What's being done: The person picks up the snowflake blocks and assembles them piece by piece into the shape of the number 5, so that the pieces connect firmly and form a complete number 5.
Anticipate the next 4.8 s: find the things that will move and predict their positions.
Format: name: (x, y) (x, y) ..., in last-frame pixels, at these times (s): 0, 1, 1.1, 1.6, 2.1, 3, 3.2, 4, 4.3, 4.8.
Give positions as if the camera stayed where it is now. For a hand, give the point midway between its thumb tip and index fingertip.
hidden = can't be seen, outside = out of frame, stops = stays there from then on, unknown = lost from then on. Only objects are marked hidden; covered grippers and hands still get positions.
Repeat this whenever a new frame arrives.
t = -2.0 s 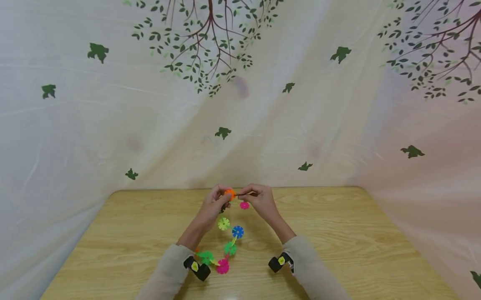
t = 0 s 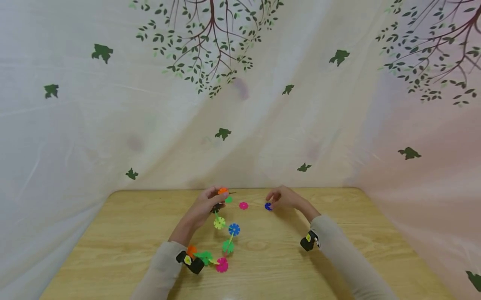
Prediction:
multicolored snowflake block chain: (219, 230) (221, 232) (221, 232) (220, 233) (220, 231) (219, 230) (222, 232) (230, 233) (229, 233) (227, 232)
dark blue snowflake block: (268, 206) (269, 212) (269, 211) (256, 202) (245, 195) (240, 191) (240, 190) (241, 190) (239, 193) (235, 192)
right hand: (271, 204) (270, 211) (270, 211) (257, 200) (246, 193) (242, 190) (242, 189) (243, 189) (242, 190) (239, 191)

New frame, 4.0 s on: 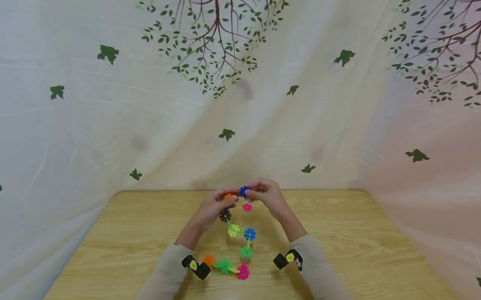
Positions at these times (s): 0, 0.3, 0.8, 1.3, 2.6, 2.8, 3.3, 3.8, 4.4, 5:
dark blue snowflake block: (245, 192) (243, 194) (239, 193) (235, 193) (233, 191) (233, 190) (231, 192) stops
pink snowflake block: (247, 207) (247, 207) (247, 207) (247, 207) (250, 209) (249, 198) (244, 193) (241, 192) stops
right hand: (247, 190) (245, 192) (243, 193) (247, 201) (250, 208) (250, 198) (244, 193) (240, 193) stops

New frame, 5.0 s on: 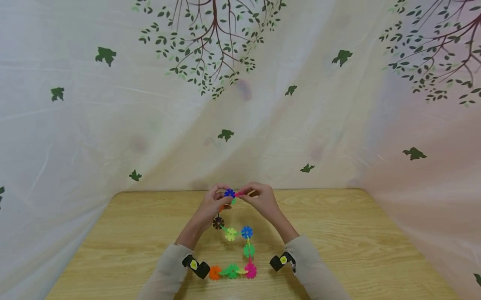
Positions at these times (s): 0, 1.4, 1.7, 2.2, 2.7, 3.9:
right hand: (239, 195) (240, 196) (239, 196) (236, 198) (241, 192) (234, 203)

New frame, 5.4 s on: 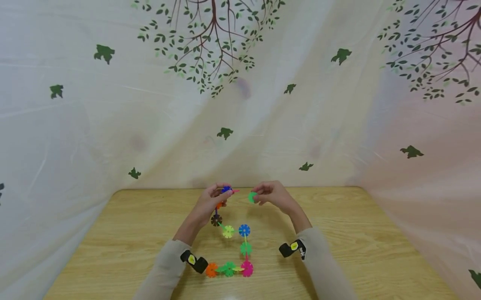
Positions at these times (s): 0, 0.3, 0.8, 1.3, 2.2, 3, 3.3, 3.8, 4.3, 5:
multicolored snowflake block chain: (228, 232) (228, 232) (228, 229) (230, 233) (231, 234) (234, 236) (234, 235) (234, 237) (237, 233) (244, 222)
dark blue snowflake block: (227, 190) (227, 190) (227, 188) (228, 191) (228, 193) (229, 194) (229, 194) (229, 193) (233, 193) (242, 183)
pink snowflake block: (236, 192) (237, 192) (236, 190) (237, 193) (236, 195) (238, 195) (237, 195) (237, 195) (241, 192) (250, 183)
green snowflake block: (253, 197) (251, 194) (245, 189) (245, 192) (244, 194) (245, 194) (244, 194) (244, 194) (248, 190) (256, 183)
brown snowflake block: hidden hidden hidden hidden hidden hidden hidden hidden (228, 200) (237, 191)
left hand: (232, 190) (233, 189) (232, 188) (233, 190) (235, 193) (236, 194) (236, 194) (236, 194) (223, 197) (226, 239)
right hand: (253, 196) (252, 193) (247, 189) (245, 189) (246, 191) (246, 191) (246, 192) (245, 191) (249, 188) (257, 178)

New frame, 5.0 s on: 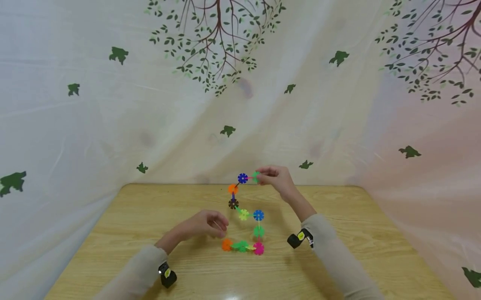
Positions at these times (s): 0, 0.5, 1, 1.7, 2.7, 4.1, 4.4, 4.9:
dark blue snowflake block: (243, 178) (244, 178) (250, 179) (262, 190) (268, 206) (269, 216) stops
pink snowflake block: (250, 178) (251, 177) (257, 179) (268, 192) (274, 211) (271, 221) stops
green snowflake block: (256, 178) (257, 176) (263, 179) (274, 195) (277, 216) (274, 228) stops
brown snowflake block: (238, 185) (239, 185) (244, 184) (256, 190) (262, 204) (264, 211) stops
left hand: (226, 229) (229, 240) (224, 237) (210, 218) (210, 204) (212, 204) (212, 202) (206, 205)
right hand: (257, 174) (258, 173) (264, 177) (274, 193) (279, 216) (276, 229) (274, 230) (276, 217)

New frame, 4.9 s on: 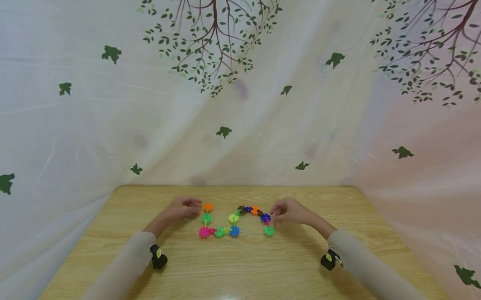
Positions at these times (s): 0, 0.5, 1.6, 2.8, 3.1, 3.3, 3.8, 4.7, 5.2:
multicolored snowflake block chain: (234, 218) (234, 218) (236, 216) (241, 211) (243, 214) (244, 216) (243, 217) stops
dark blue snowflake block: (266, 218) (266, 218) (268, 222) (261, 237) (259, 242) (258, 245) (253, 247) (244, 247) (243, 247)
pink snowflake block: (268, 224) (268, 224) (268, 229) (255, 241) (253, 245) (251, 248) (246, 249) (236, 247) (234, 247)
green snowflake block: (269, 232) (269, 232) (269, 237) (250, 247) (245, 250) (244, 252) (238, 252) (228, 250) (226, 248)
brown snowflake block: (261, 213) (261, 213) (265, 216) (262, 229) (262, 235) (260, 239) (256, 242) (249, 242) (248, 241)
left hand: (202, 207) (199, 222) (205, 223) (214, 203) (218, 201) (221, 200) (221, 200) stops
right hand: (273, 218) (261, 204) (260, 210) (265, 223) (265, 229) (265, 233) (263, 236) (257, 238) (255, 238)

